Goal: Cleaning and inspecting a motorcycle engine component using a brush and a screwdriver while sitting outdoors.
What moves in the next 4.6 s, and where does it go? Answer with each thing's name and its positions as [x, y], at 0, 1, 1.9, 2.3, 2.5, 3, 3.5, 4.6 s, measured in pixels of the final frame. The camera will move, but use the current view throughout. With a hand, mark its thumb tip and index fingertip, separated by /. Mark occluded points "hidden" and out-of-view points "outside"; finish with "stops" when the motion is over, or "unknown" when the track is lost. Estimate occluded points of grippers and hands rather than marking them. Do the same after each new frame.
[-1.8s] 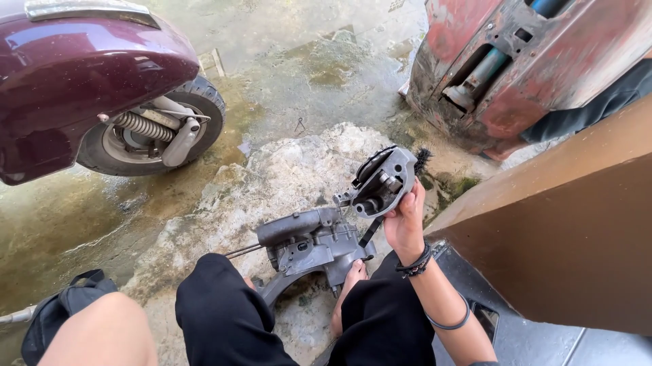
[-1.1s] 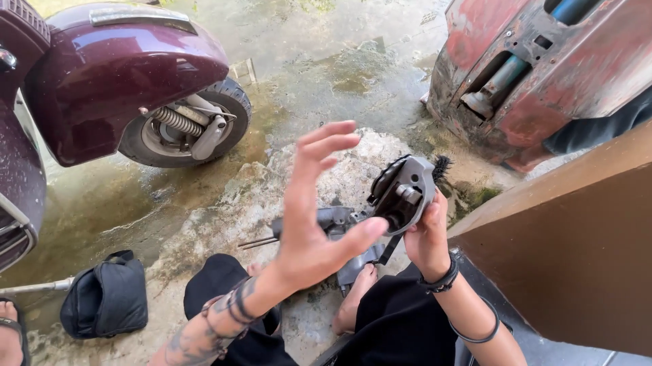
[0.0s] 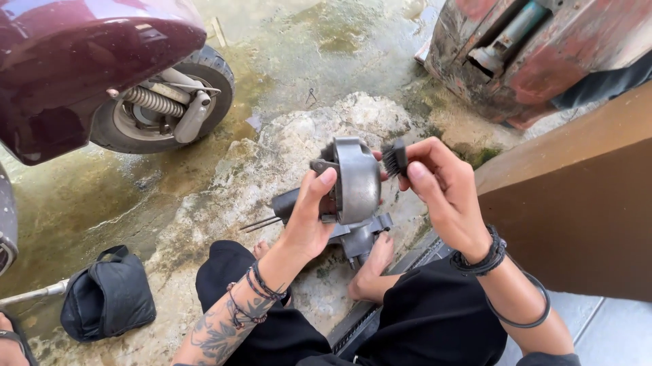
gray metal gear selector housing: [347, 181] [357, 184] [357, 188] [355, 187] [354, 190] [343, 189] [330, 166] [297, 158]
black cleaning brush: [407, 161] [432, 162] [429, 187] [425, 189] [423, 188] [413, 185] [393, 163] [353, 188]
left hand: [347, 174]/[366, 157] [324, 157]/[359, 144] [339, 169]/[359, 147] [332, 167]/[357, 153] [336, 167]/[354, 147] [327, 165]/[339, 147] [307, 130]/[334, 136] [255, 133]/[303, 131]
right hand: [421, 161]/[399, 164] [379, 211]/[402, 182] [375, 237]/[394, 209] [366, 241]/[385, 214] [367, 235]/[386, 204] [358, 231]/[373, 202] [348, 210]/[366, 173] [331, 201]/[335, 185]

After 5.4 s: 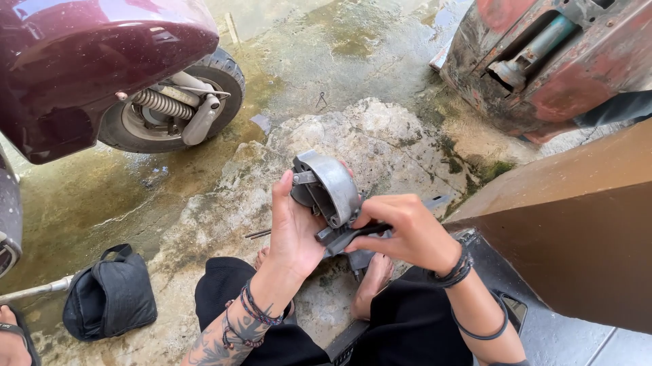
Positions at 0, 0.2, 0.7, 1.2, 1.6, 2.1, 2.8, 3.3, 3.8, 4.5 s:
gray metal gear selector housing: [325, 191] [323, 189] [319, 188] [322, 189] [318, 189] [330, 195] [329, 202] [336, 208] [348, 227] [363, 237]
black cleaning brush: [379, 223] [395, 212] [385, 222] [420, 195] [405, 216] [407, 210] [409, 212] [397, 220] [391, 254] [385, 260]
left hand: [289, 161]/[333, 159] [290, 161]/[333, 160] [286, 158]/[326, 152] [285, 162]/[329, 159] [284, 175]/[327, 162] [317, 186]/[324, 158] [331, 200]/[329, 165] [368, 227]/[332, 185] [380, 245]/[355, 206] [385, 256]/[361, 213]
right hand: [353, 239]/[362, 225] [362, 234]/[369, 219] [355, 239]/[362, 222] [385, 206]/[393, 192] [379, 219]/[375, 203] [378, 217]/[376, 210] [383, 211]/[386, 209] [386, 222]/[381, 218] [367, 240]/[357, 241] [374, 241]/[377, 245]

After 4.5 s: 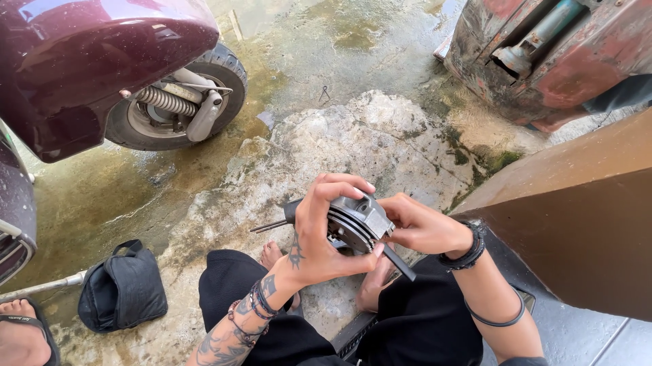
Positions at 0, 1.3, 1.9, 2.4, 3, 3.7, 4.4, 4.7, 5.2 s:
gray metal gear selector housing: [358, 221] [333, 197] [331, 201] [339, 204] [333, 201] [331, 203] [334, 202] [337, 202] [326, 195]
left hand: [380, 240]/[355, 197] [349, 221]/[320, 170] [351, 229]/[325, 173] [362, 235]/[332, 176] [357, 230]/[325, 174] [355, 225]/[323, 173] [359, 225]/[326, 174] [356, 223]/[325, 174] [344, 213]/[322, 164]
right hand: [373, 228]/[377, 232] [360, 223]/[368, 247] [363, 227]/[371, 251] [370, 219]/[376, 242] [365, 228]/[367, 253] [364, 221]/[373, 245] [362, 220]/[373, 245] [360, 220]/[371, 244] [367, 234]/[380, 259]

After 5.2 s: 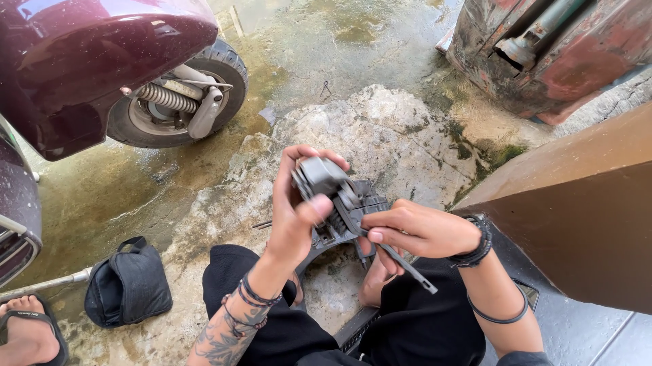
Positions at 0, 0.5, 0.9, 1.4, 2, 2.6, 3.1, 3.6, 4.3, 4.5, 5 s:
gray metal gear selector housing: [324, 190] [336, 180] [333, 180] [330, 178] [338, 189] [319, 183] [337, 198] [356, 211] [349, 210] stops
black cleaning brush: [384, 246] [404, 175] [406, 174] [410, 167] [385, 194] [377, 192] [427, 157] [426, 181] [432, 174] [425, 182] [446, 157]
left hand: [341, 208]/[320, 159] [309, 153]/[334, 144] [316, 161]/[319, 138] [314, 164]/[314, 140] [357, 219]/[337, 161] [345, 210]/[318, 157] [318, 163]/[342, 170] [346, 194]/[359, 183] [345, 194]/[350, 190] [346, 196]/[352, 189] [342, 191]/[355, 174]
right hand: [366, 229]/[379, 254] [389, 177]/[373, 170] [393, 171]/[391, 164] [392, 171]/[388, 167] [371, 201]/[369, 200] [370, 195]/[375, 199] [422, 154]/[405, 152] [390, 201]/[413, 183] [385, 202]/[413, 184] [384, 204]/[411, 186] [418, 156]/[426, 155]

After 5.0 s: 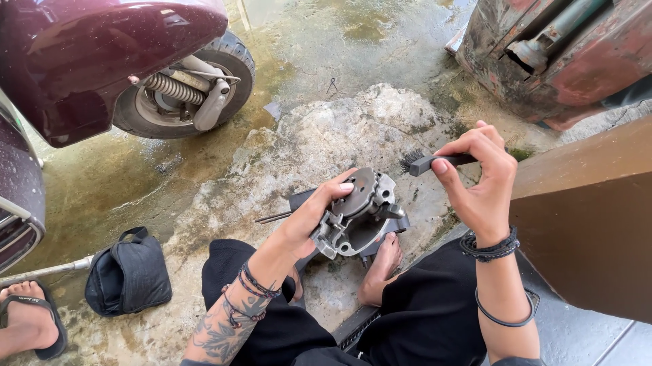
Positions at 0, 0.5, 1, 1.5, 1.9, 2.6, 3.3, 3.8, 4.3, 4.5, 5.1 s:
gray metal gear selector housing: [357, 210] [341, 206] [342, 195] [338, 191] [322, 181] [309, 183] [310, 184] [337, 184] [339, 187] [335, 190] [338, 198]
black cleaning brush: [458, 160] [453, 164] [418, 187] [422, 180] [409, 184] [385, 208] [380, 212] [404, 202] [402, 207] [421, 193] [412, 210]
left hand: [350, 190]/[363, 173] [339, 171]/[366, 161] [323, 153]/[357, 157] [324, 152]/[354, 152] [324, 168]/[314, 144] [312, 187]/[284, 149] [304, 180]/[285, 149] [347, 178]/[323, 148] [357, 183]/[340, 148] [343, 173]/[340, 150] [334, 166]/[342, 152]
right hand: [430, 157]/[438, 156] [430, 160]/[429, 159] [376, 218]/[396, 191] [371, 221]/[396, 191] [366, 204]/[388, 189] [358, 213]/[374, 216] [359, 211]/[373, 215] [371, 212]/[384, 204] [368, 221]/[380, 210] [384, 209]/[398, 198] [379, 219]/[393, 206]

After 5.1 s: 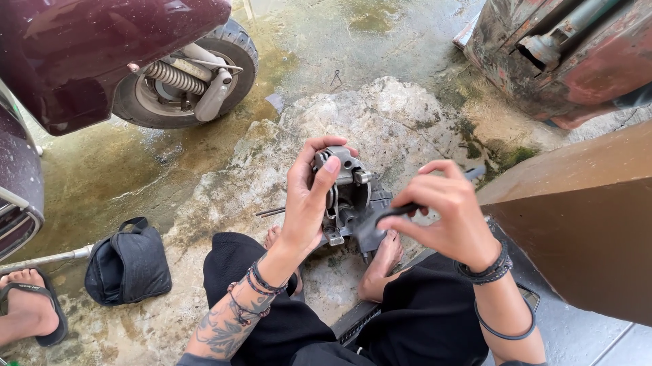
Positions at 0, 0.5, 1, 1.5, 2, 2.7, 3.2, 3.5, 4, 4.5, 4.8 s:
gray metal gear selector housing: [341, 191] [345, 197] [345, 199] [356, 212] [345, 184] [353, 204] [355, 204] [350, 197] [342, 183] [336, 177] [330, 171]
black cleaning brush: [417, 205] [423, 197] [436, 173] [449, 169] [433, 166] [442, 165] [433, 182] [443, 171] [443, 177] [410, 202] [391, 211]
left hand: [338, 158]/[346, 143] [339, 157]/[358, 153] [351, 164]/[365, 159] [353, 167]/[387, 173] [321, 160]/[365, 147] [346, 179]/[378, 168] [349, 187]/[379, 164] [344, 181]/[377, 171] [328, 163]/[342, 147] [320, 165]/[315, 142] [316, 160]/[302, 138]
right hand: [382, 213]/[397, 201] [393, 205]/[406, 194] [406, 182]/[418, 176] [418, 174]/[430, 163] [415, 174]/[408, 165] [379, 222]/[411, 185] [373, 238]/[406, 200] [367, 229]/[401, 200] [360, 226]/[401, 198] [356, 238]/[397, 204] [361, 219]/[374, 206]

